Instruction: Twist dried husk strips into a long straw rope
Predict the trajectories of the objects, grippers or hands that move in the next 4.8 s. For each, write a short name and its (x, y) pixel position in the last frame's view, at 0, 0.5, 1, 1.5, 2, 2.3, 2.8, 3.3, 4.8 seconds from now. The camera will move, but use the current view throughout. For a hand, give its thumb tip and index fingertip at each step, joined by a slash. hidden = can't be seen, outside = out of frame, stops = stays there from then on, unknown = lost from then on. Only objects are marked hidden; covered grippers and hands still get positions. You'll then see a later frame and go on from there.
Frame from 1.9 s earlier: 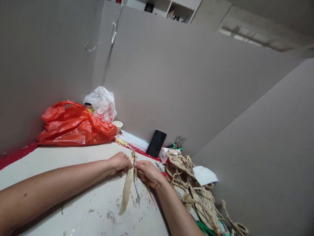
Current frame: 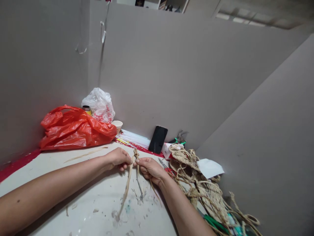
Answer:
dried husk strip: (127, 189) (131, 196) (130, 136) (125, 195) (125, 194) (118, 180) (117, 186) stops
left hand: (135, 163)/(131, 162) (134, 166)/(133, 165) (131, 125)/(125, 126) (124, 137)/(120, 136) (130, 163)/(131, 165) (116, 153)/(117, 156) (138, 162)/(135, 161) (137, 165)/(132, 163) (135, 159)/(136, 159)

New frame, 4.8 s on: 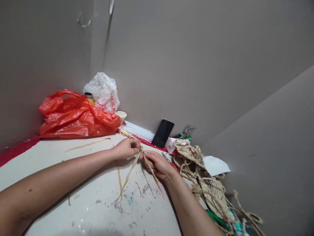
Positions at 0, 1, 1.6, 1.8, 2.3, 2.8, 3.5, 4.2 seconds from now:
left hand: (139, 152)/(140, 152) (142, 154)/(138, 156) (138, 155)/(136, 156) (139, 155)/(137, 157) (138, 156)/(139, 158) (137, 158)/(139, 156) (140, 152)/(140, 153) (141, 157)/(139, 162)
right hand: (144, 152)/(143, 158) (140, 154)/(139, 161) (137, 156)/(144, 163) (137, 153)/(142, 162) (137, 156)/(139, 163) (139, 155)/(144, 162) (142, 156)/(142, 160) (140, 160)/(146, 165)

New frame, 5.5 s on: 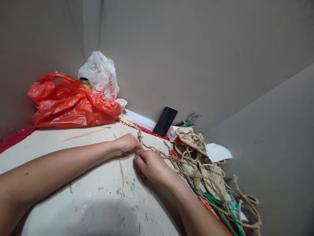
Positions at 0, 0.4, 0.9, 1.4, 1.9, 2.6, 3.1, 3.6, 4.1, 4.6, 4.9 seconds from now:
dried husk strip: (121, 169) (121, 169) (121, 169) (121, 169) (121, 169) (121, 169) (121, 169) (106, 145) (149, 173) (144, 178) (142, 176)
left hand: (142, 148)/(138, 149) (145, 146)/(138, 147) (145, 147)/(140, 149) (145, 147)/(139, 151) (146, 147)/(141, 152) (139, 146)/(135, 150) (145, 166)/(142, 166) (118, 135)/(117, 135) (147, 141)/(141, 140) stops

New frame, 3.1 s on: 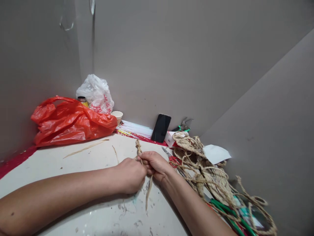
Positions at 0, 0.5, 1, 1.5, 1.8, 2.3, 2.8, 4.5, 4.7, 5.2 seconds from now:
dried husk strip: (116, 154) (106, 158) (149, 183) (145, 189) (142, 187) (152, 184) (152, 188) hidden hidden hidden
left hand: (144, 176)/(142, 176) (117, 147)/(116, 146) (143, 150)/(138, 150) (145, 149)/(138, 150) (143, 150)/(139, 150) (140, 150)/(138, 154) (140, 154)/(138, 156) (141, 156)/(140, 156) (142, 156)/(140, 154) (141, 154)/(140, 151)
right hand: (139, 155)/(142, 160) (140, 155)/(141, 158) (139, 154)/(145, 158) (141, 153)/(146, 157) (142, 153)/(148, 156) (141, 157)/(145, 158) (139, 157)/(143, 160) (137, 160)/(137, 169) (138, 166)/(139, 174) (141, 147)/(141, 156)

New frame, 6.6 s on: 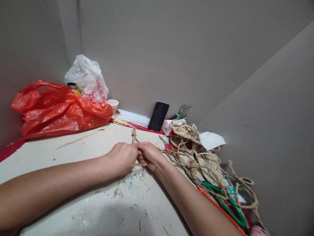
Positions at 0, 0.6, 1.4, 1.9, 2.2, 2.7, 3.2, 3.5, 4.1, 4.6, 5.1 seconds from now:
dried husk strip: (79, 139) (79, 139) (79, 139) (79, 139) (79, 139) (79, 139) (79, 139) (79, 139) (79, 139) (79, 139) (90, 144)
left hand: (135, 160)/(136, 161) (134, 140)/(133, 144) (138, 148)/(135, 153) (137, 147)/(135, 151) (137, 147)/(135, 151) (139, 146)/(137, 149) (140, 147)/(134, 149) (139, 148)/(135, 152) (134, 161)/(133, 162) (134, 172)/(129, 178) (104, 130)/(100, 131)
right hand: (133, 147)/(141, 152) (136, 144)/(138, 148) (135, 149)/(135, 155) (138, 150)/(140, 156) (139, 149)/(139, 156) (133, 173)/(140, 180) (134, 141)/(137, 152) (134, 145)/(139, 153) (132, 146)/(141, 152) (134, 146)/(138, 150) (135, 145)/(139, 149)

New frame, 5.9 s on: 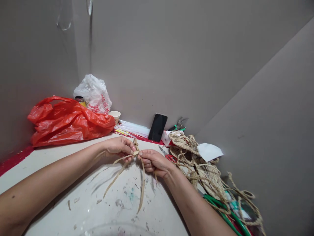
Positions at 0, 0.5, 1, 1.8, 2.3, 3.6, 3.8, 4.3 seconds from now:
dried husk strip: (115, 163) (114, 187) stops
left hand: (136, 155)/(135, 152) (141, 152)/(139, 158) (140, 157)/(135, 163) (139, 157)/(134, 159) (143, 154)/(137, 156) unknown
right hand: (139, 154)/(141, 159) (139, 154)/(141, 159) (137, 159)/(137, 164) (138, 162)/(138, 171) (141, 159)/(147, 170) (133, 157)/(142, 161) (136, 156)/(141, 160) (137, 157)/(138, 163)

